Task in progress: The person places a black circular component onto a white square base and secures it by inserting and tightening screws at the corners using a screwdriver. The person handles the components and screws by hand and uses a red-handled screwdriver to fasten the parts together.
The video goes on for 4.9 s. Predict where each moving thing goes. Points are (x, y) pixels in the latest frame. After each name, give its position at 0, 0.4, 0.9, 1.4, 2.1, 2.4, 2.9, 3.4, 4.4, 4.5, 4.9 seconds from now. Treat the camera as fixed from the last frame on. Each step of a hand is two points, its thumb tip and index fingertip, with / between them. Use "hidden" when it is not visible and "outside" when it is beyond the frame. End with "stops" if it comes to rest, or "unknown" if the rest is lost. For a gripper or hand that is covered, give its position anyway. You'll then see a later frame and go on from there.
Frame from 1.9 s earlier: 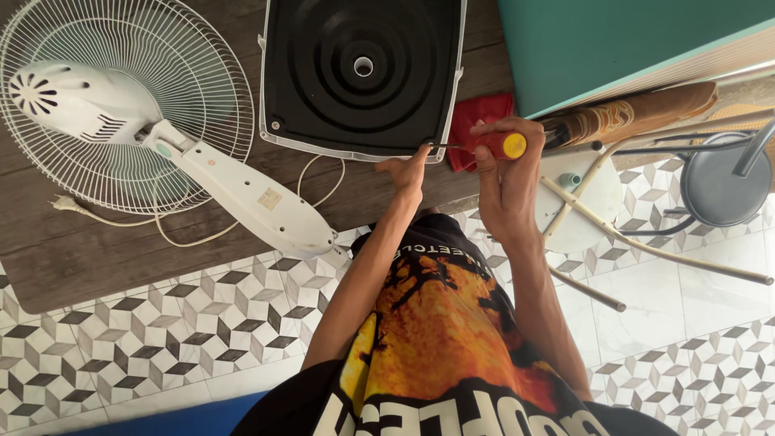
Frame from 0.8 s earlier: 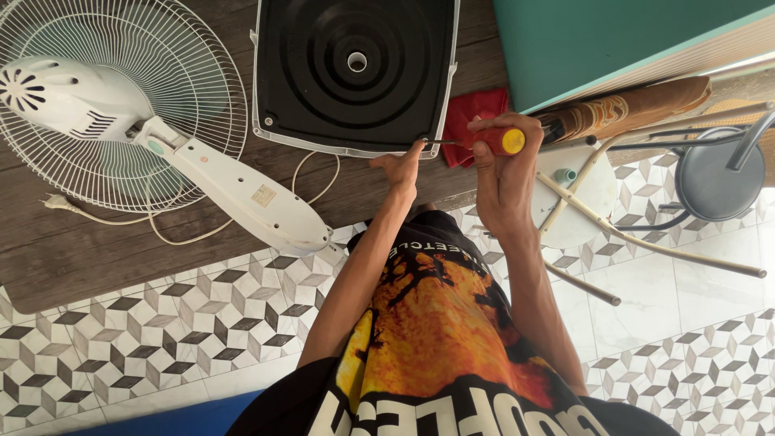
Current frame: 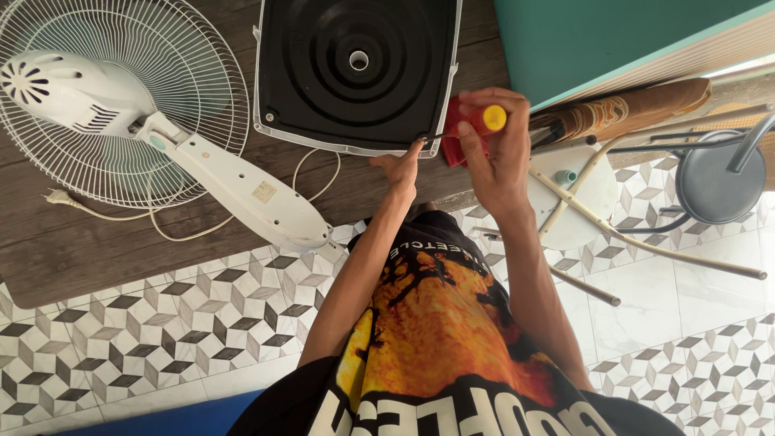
red screwdriver with yellow cap: (473, 125) (476, 123) (481, 125) (479, 128) (474, 119) (478, 135) (470, 128) (458, 126) (440, 129) (444, 123) (482, 113)
left hand: (422, 141)/(381, 152) (419, 143)/(380, 148) (417, 141)/(384, 148) (416, 142)/(382, 145) (413, 142)/(386, 139) (413, 141)/(388, 137) (410, 140)/(385, 141) (409, 141)/(382, 142) (403, 145)/(379, 144) (397, 146)/(374, 147) (380, 149)/(351, 143)
right hand: (464, 123)/(485, 104) (469, 120)/(486, 88) (465, 121)/(492, 95) (460, 112)/(490, 96) (466, 121)/(481, 94) (447, 120)/(486, 111) (442, 120)/(483, 111) (438, 126)/(462, 108) (411, 107)/(452, 118) (412, 100)/(457, 111) (500, 92)/(527, 90)

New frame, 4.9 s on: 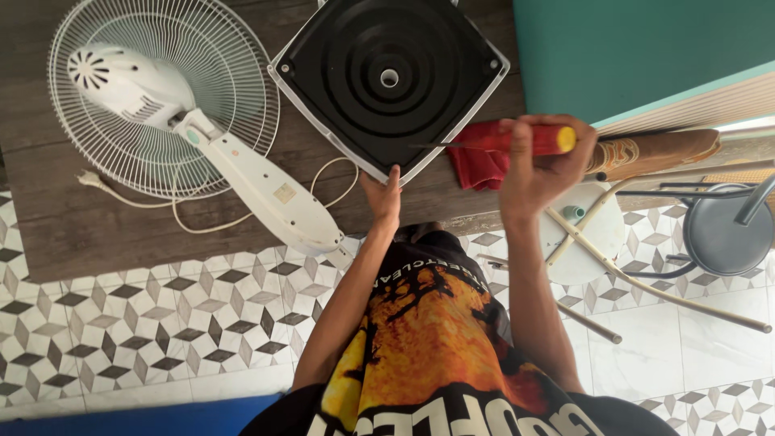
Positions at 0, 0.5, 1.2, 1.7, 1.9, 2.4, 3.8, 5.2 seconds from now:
red screwdriver with yellow cap: (503, 138) (583, 151) (515, 168) (516, 170) (512, 173) (507, 175) (492, 147) (484, 144)
left hand: (398, 166)/(371, 158) (377, 159)/(358, 175) (430, 167)/(409, 159) (432, 164)/(412, 161) (433, 164)/(414, 162) (432, 164)/(413, 164) (428, 160)/(414, 157) (430, 161)/(419, 159)
right hand: (521, 120)/(546, 121) (597, 136)/(618, 141) (510, 158)/(539, 155) (502, 163)/(533, 158) (501, 163)/(532, 158) (494, 168)/(524, 162) (482, 141)/(502, 117) (471, 143)/(490, 113)

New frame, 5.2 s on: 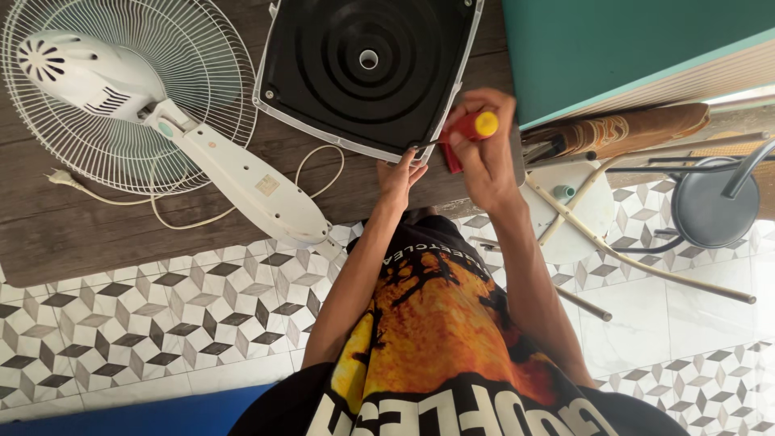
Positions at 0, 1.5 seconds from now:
right hand: (452, 129)/(470, 97) (443, 111)/(475, 96)

